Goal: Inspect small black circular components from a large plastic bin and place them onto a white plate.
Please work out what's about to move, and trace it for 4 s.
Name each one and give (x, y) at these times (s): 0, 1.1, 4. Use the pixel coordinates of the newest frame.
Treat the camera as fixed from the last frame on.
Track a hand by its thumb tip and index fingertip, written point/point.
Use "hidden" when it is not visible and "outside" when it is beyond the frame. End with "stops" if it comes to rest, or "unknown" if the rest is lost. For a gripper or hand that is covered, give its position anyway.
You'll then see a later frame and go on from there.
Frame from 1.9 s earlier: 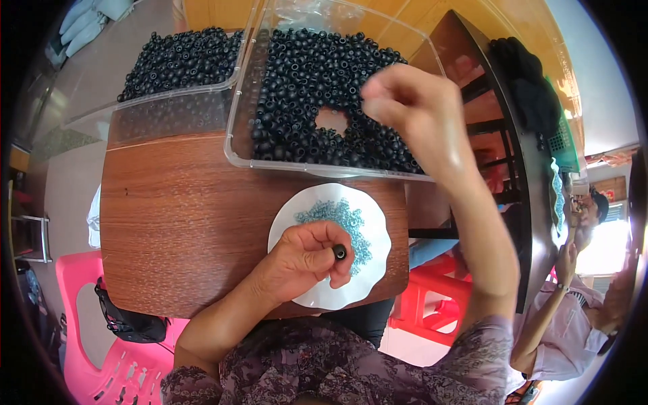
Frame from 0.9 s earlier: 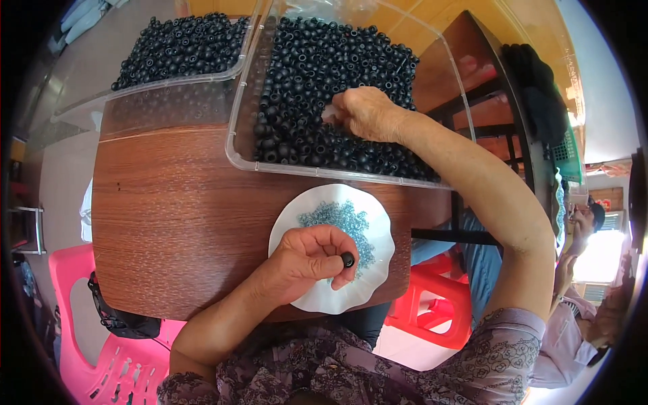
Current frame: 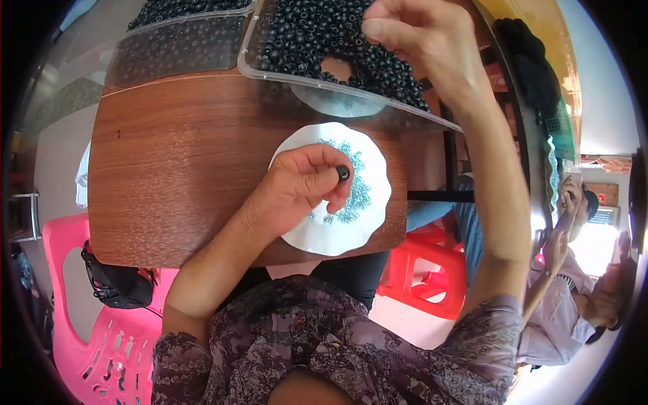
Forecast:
black round bead: (342, 173) (364, 247) hidden
left hand: (335, 171)/(347, 171) (357, 251)/(365, 236) (250, 96)/(253, 67)
right hand: (379, 38)/(378, 30) (370, 264)/(380, 246) (343, 214)/(348, 206)

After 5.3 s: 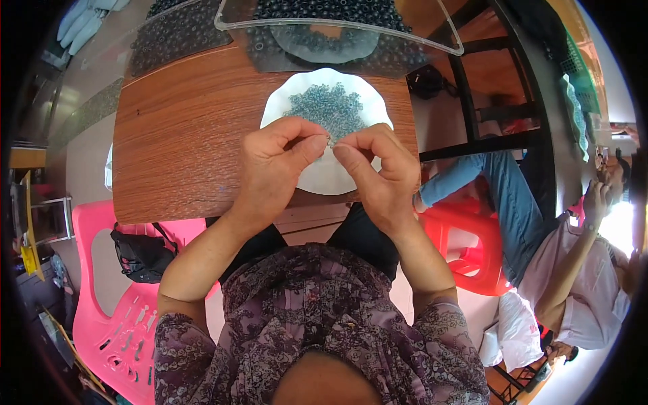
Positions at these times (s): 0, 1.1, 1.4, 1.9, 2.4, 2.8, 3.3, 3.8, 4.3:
black round bead: hidden hidden hidden hidden hidden hidden outside (328, 101) (333, 135)
tiny clear blue ring: (331, 143) (332, 148) (336, 148) (359, 144) (355, 141) (369, 135) (369, 141) (358, 156) (352, 149)
left hand: (326, 140)/(327, 142) (322, 134)/(321, 149) (322, 133)/(318, 152) (319, 143)/(322, 140) outside (319, 14)/(321, 8) outside (314, 90)/(337, 91) (322, 125)/(338, 128)
right hand: (341, 151)/(346, 146) (342, 152)/(348, 144) (344, 150)/(352, 141) (365, 145)/(371, 139) (361, 143)/(362, 133) (375, 140)/(379, 126) (375, 147)/(380, 135) (367, 162)/(371, 151) (358, 158)/(363, 141)

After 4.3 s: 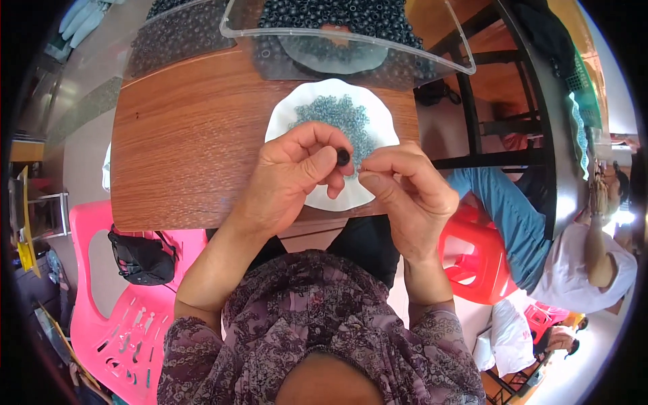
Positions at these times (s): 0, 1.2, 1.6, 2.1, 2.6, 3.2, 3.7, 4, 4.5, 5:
black round bead: (342, 157) (350, 177) (336, 140) (328, 144) (327, 141) (328, 132) (337, 161) (334, 167) (337, 171) (340, 176)
small black ring piece: hidden hidden hidden hidden hidden (350, 71) (346, 160) (348, 169) (348, 172) (349, 178)
left hand: (332, 147)/(347, 148) (346, 179)/(354, 169) (330, 144)/(339, 134) (322, 147)/(333, 138) (322, 146)/(331, 135) (321, 134)/(332, 126) (324, 161)/(338, 151) (325, 170)/(335, 158) (333, 173)/(340, 160) (336, 181)/(341, 167)
right hand: (366, 180)/(373, 164) (359, 182)/(372, 168) (406, 22)/(413, 18) (355, 35)/(356, 30) (346, 31)/(352, 29) (352, 89)/(359, 61) (347, 171)/(353, 154) (354, 170)/(354, 157) (353, 175)/(355, 163) (350, 185)/(356, 172)

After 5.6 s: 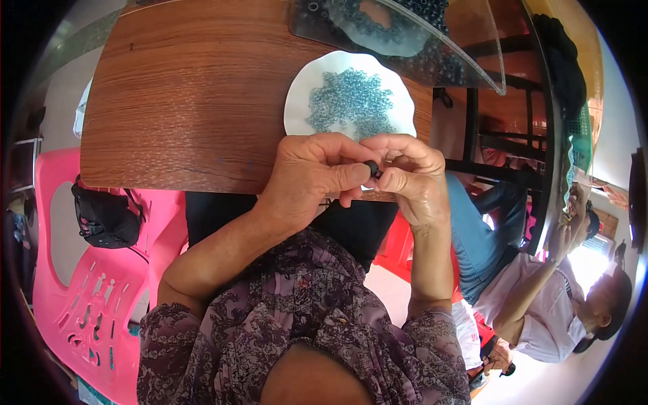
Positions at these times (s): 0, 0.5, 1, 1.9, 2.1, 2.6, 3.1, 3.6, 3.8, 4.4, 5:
black round bead: (371, 168) (369, 168) (361, 180) hidden hidden hidden hidden hidden hidden hidden hidden
black round bead: hidden hidden hidden hidden hidden hidden hidden (468, 5) (436, 77) (340, 138) (338, 141)
tiny clear blue ring: hidden hidden hidden hidden hidden (371, 137) (383, 140) (382, 152) (380, 160) (372, 174) (365, 172)
left hand: (368, 169)/(373, 159) (365, 167)/(370, 157) (360, 185)/(364, 177) unknown
right hand: (376, 178)/(373, 138) (378, 172)/(367, 141) (367, 188)/(362, 161) (356, 153)/(352, 146) (356, 155)/(359, 150) (375, 145)/(384, 133) (386, 147)/(397, 136) (385, 157)/(393, 148) (386, 167)/(391, 158) (378, 179)/(380, 167) (372, 177)/(373, 165)

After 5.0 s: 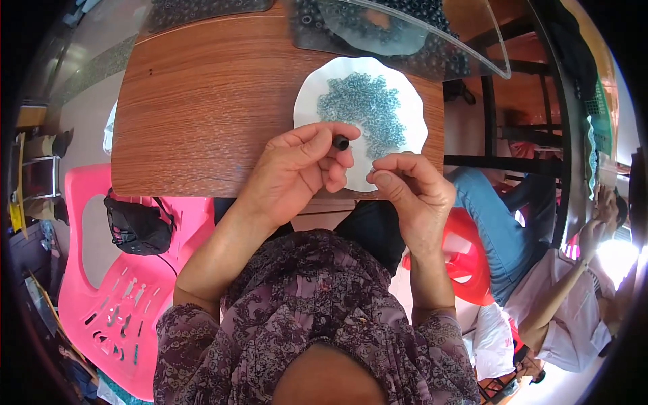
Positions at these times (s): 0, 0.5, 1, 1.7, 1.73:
black round bead: (341, 143) (351, 154) (362, 161) (370, 207) (368, 198)
left hand: (327, 133)/(352, 132) (344, 152)/(359, 144) (358, 163)/(364, 153) (371, 205)/(375, 196) (367, 200)/(374, 192)
right hand: (379, 175)/(379, 164) (378, 173)/(384, 160) (371, 172)/(380, 161) (369, 216)/(381, 190) (370, 211)/(381, 186)

